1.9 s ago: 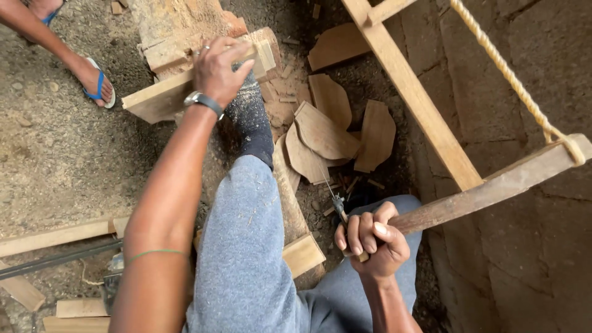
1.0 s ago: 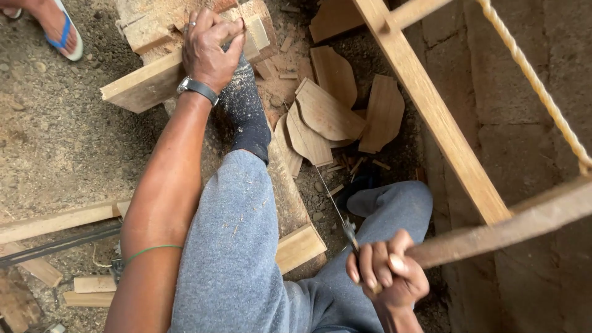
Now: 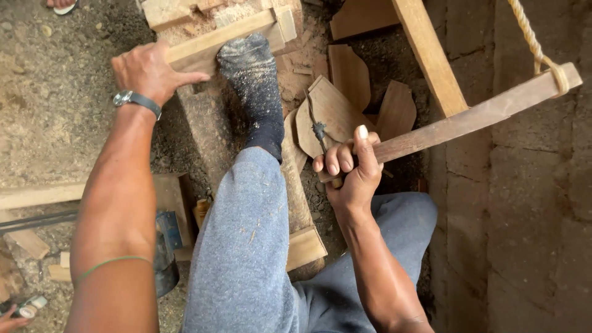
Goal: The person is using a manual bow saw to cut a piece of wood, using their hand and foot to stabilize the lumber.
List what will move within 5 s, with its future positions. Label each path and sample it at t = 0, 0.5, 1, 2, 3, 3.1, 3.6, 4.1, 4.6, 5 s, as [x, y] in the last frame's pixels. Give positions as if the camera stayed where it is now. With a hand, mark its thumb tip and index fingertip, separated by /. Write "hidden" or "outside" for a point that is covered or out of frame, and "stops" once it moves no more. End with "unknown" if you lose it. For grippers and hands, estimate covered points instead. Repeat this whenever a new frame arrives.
wooden bow saw with twisted rope: [430, 65] [462, 113] [505, 149] [422, 46] [436, 83] [441, 89] [437, 51] [495, 113] [478, 169] [457, 168]
light wooden board with tenon ends: [222, 46] [225, 42] [227, 40] [225, 40] [232, 44] [229, 35] [240, 29] [219, 55] [236, 33] [230, 39]
left hand: [208, 70]/[168, 56] [208, 66]/[167, 52] [208, 63]/[165, 42] [207, 66]/[167, 51] [213, 68]/[166, 54] [213, 67]/[166, 49] [219, 74]/[172, 53] [276, 46]/[270, 3] [199, 0]/[220, 32] [211, 22]/[220, 45]
right hand: [367, 131]/[361, 154] [399, 208]/[397, 232] [462, 267]/[457, 282] [341, 67]/[341, 84] [367, 124]/[367, 142] [368, 120]/[367, 137] [353, 69]/[354, 84] [434, 166]/[433, 185] [442, 247]/[445, 260] [425, 250]/[434, 248]

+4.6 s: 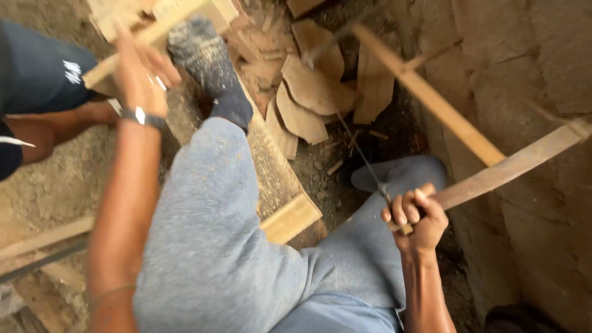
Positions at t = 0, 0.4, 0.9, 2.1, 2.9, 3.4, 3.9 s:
wooden bow saw with twisted rope: [430, 102] [407, 107] [407, 86] [357, 52] [387, 57] [403, 67] [405, 69]
light wooden board with tenon ends: [159, 44] [170, 55] [160, 112] [172, 191] [161, 46] [170, 45] [169, 46]
left hand: [112, 24]/[144, 47] [142, 43]/[166, 65] [135, 113]/[156, 122] [148, 193]/[163, 182] [140, 85]/[149, 32] [147, 73]/[165, 27] [150, 73]/[168, 28]
right hand: [420, 191]/[425, 202] [401, 197]/[412, 193] [404, 175]/[427, 165] [401, 138]/[416, 122] [409, 158]/[412, 148] [423, 150]/[430, 160] [416, 151]/[423, 167]

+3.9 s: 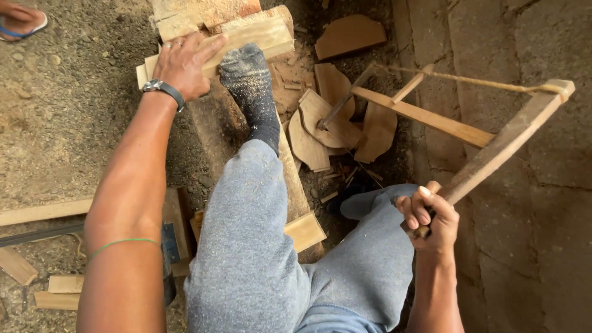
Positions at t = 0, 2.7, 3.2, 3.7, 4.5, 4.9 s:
wooden bow saw with twisted rope: [430, 120] [440, 118] [427, 103] [398, 63] [374, 35] [415, 93]
light wooden board with tenon ends: [217, 52] [205, 69] [204, 62] [203, 55] [207, 56] [212, 57]
left hand: [192, 72]/[222, 37] [243, 94]/[229, 82] unknown
right hand: [427, 191]/[433, 207] [413, 227]/[412, 239] [400, 199]/[398, 211] [367, 117]/[354, 139] [350, 120]/[354, 144] [395, 220]/[395, 239]

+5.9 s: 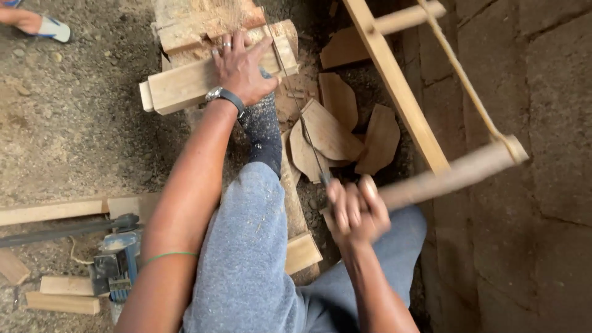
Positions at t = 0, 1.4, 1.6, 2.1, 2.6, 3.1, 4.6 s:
wooden bow saw with twisted rope: [402, 97] [416, 111] [435, 140] [397, 65] [379, 43] [394, 41] [401, 93]
light wooden board with tenon ends: [218, 78] [223, 71] [220, 68] [229, 75] [225, 78] [225, 78] [232, 83]
left hand: [277, 78]/[268, 35] [277, 73]/[269, 33] [273, 72]/[270, 31] [286, 67]/[280, 25] [420, 128]/[467, 93] [437, 122]/[482, 73] [190, 80]/[179, 73]
right hand: [369, 183]/[369, 206] [380, 196]/[380, 219] [404, 257]/[403, 277] [351, 122]/[350, 143] [351, 134]/[346, 151] [360, 119]/[347, 140] [369, 154]/[359, 185]

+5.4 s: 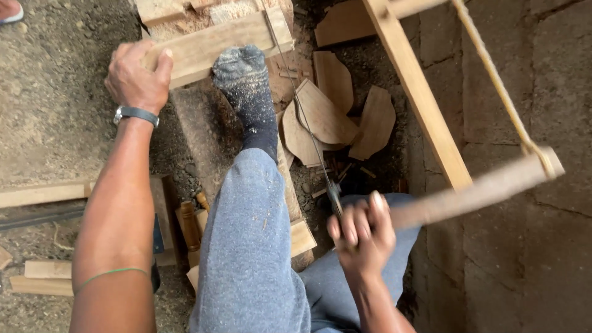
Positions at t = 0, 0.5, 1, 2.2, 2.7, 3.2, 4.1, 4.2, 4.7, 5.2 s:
wooden bow saw with twisted rope: [421, 102] [400, 37] [444, 124] [400, 61] [439, 131] [416, 70] [414, 49] [413, 59] [407, 68] [412, 76]
right hand: [378, 198]/[373, 218] [342, 90]/[337, 110] [396, 232]/[392, 254] [352, 113]/[345, 136] [398, 241]/[393, 266] [364, 140]/[356, 159] [354, 93]/[348, 115] [361, 118]/[352, 141] [366, 153]/[359, 177] [370, 157]/[362, 179]

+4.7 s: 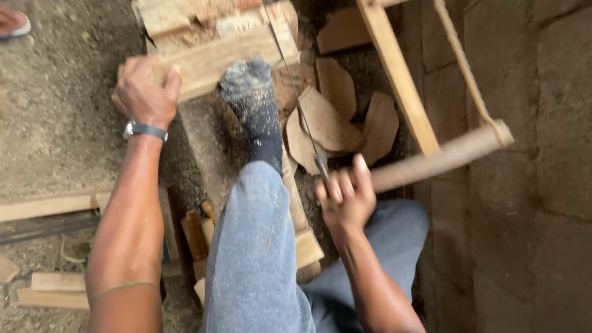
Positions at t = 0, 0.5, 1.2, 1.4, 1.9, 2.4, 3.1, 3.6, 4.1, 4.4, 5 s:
wooden bow saw with twisted rope: [402, 83] [407, 91] [408, 66] [408, 92] [395, 66] [418, 117] [402, 68] [427, 119] [397, 77] [404, 87] [397, 75]
left hand: [172, 70]/[159, 63] [166, 71]/[158, 64] [170, 72]/[160, 64] [168, 67]/[158, 60] [171, 67]/[159, 58] [171, 68]/[158, 58] [208, 104]/[187, 60] [206, 95]/[184, 45] [201, 93]/[188, 45] [205, 95]/[186, 45] [202, 92]/[186, 39]
right hand: [365, 166]/[358, 189] [368, 170]/[361, 193] [348, 115]/[344, 137] [369, 175]/[364, 200] [352, 124]/[344, 146] [390, 221]/[387, 253] [359, 133]/[355, 157] [389, 224]/[386, 247] [358, 143]/[351, 167] [369, 169]/[364, 190] [357, 141]/[353, 164]

